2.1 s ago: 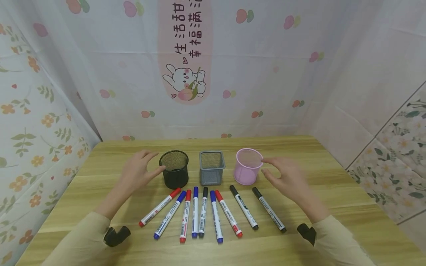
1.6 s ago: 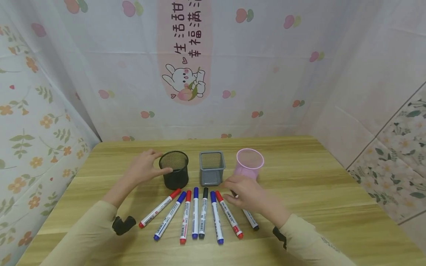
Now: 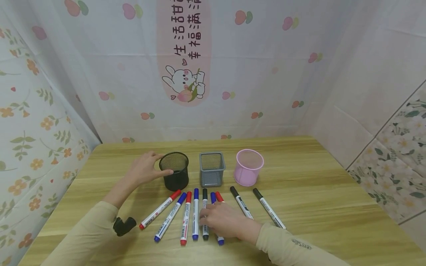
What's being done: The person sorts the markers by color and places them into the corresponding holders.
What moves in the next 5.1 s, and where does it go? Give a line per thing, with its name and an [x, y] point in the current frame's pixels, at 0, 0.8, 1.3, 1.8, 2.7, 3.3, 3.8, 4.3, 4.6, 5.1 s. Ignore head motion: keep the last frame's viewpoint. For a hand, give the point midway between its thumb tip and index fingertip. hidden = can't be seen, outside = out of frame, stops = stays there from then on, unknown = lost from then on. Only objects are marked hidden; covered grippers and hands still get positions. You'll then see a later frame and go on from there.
black-capped white marker: [205, 214] [201, 208] [203, 198] [201, 186] [192, 175] [192, 165] [190, 158] [189, 151] [187, 148] [183, 143]
right hand: [205, 227] [201, 216] [203, 196] [202, 185] [192, 172] [192, 160] [190, 153] [188, 144] [186, 140] [183, 136]

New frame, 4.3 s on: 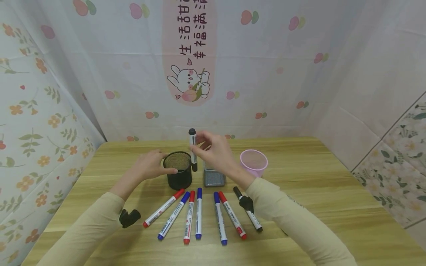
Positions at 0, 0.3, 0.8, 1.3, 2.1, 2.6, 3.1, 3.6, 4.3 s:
black-capped white marker: [193, 150] [191, 147] [188, 143] [182, 143] [179, 150] [181, 158] [182, 162] [183, 167] [177, 163]
right hand: [193, 143] [191, 140] [188, 135] [182, 136] [177, 144] [181, 153] [181, 158] [183, 156] [202, 169]

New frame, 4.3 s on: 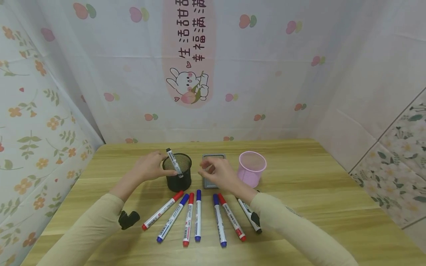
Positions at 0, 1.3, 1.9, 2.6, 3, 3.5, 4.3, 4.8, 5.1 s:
black-capped white marker: [247, 211] [247, 211] [247, 211] [250, 210] [249, 210] [248, 212] [248, 208] [249, 202] [249, 198]
right hand: [201, 170] [234, 216] [247, 227] [253, 224] [253, 227] [251, 227] [250, 215] [250, 204] [248, 199]

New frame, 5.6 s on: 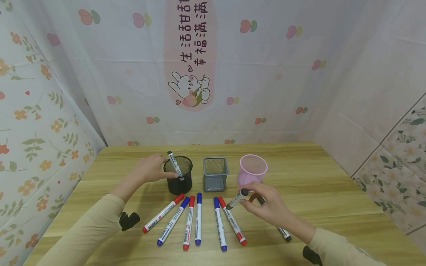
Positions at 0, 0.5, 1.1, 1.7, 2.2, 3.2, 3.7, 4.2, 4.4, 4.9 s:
black-capped white marker: [237, 199] [231, 192] [221, 186] [215, 176] [211, 168] [198, 158] [194, 156] [191, 152] [189, 151] [183, 150]
right hand: [243, 198] [236, 192] [227, 185] [219, 175] [216, 165] [201, 153] [195, 150] [192, 145] [190, 144] [184, 143]

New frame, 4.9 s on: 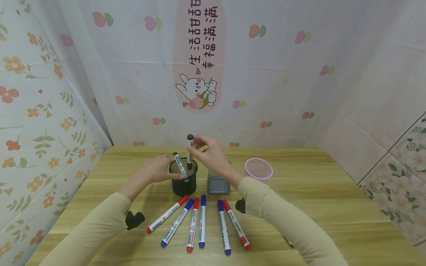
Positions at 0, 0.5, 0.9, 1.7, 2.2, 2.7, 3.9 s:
black-capped white marker: [190, 151] [187, 151] [186, 152] [189, 162] [190, 166] [185, 170] [184, 164]
right hand: [190, 144] [188, 143] [185, 145] [188, 154] [189, 160] [189, 160] [209, 190]

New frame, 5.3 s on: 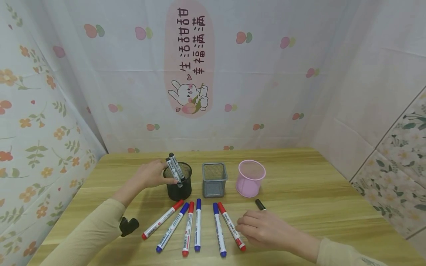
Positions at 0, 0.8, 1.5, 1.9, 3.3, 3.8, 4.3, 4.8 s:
black-capped white marker: [263, 208] [272, 222] [272, 222] [269, 223] [251, 222] [243, 216] [231, 212] [218, 212]
right hand: [243, 233] [270, 227] [275, 228] [272, 230] [253, 225] [243, 219] [232, 214] [220, 214]

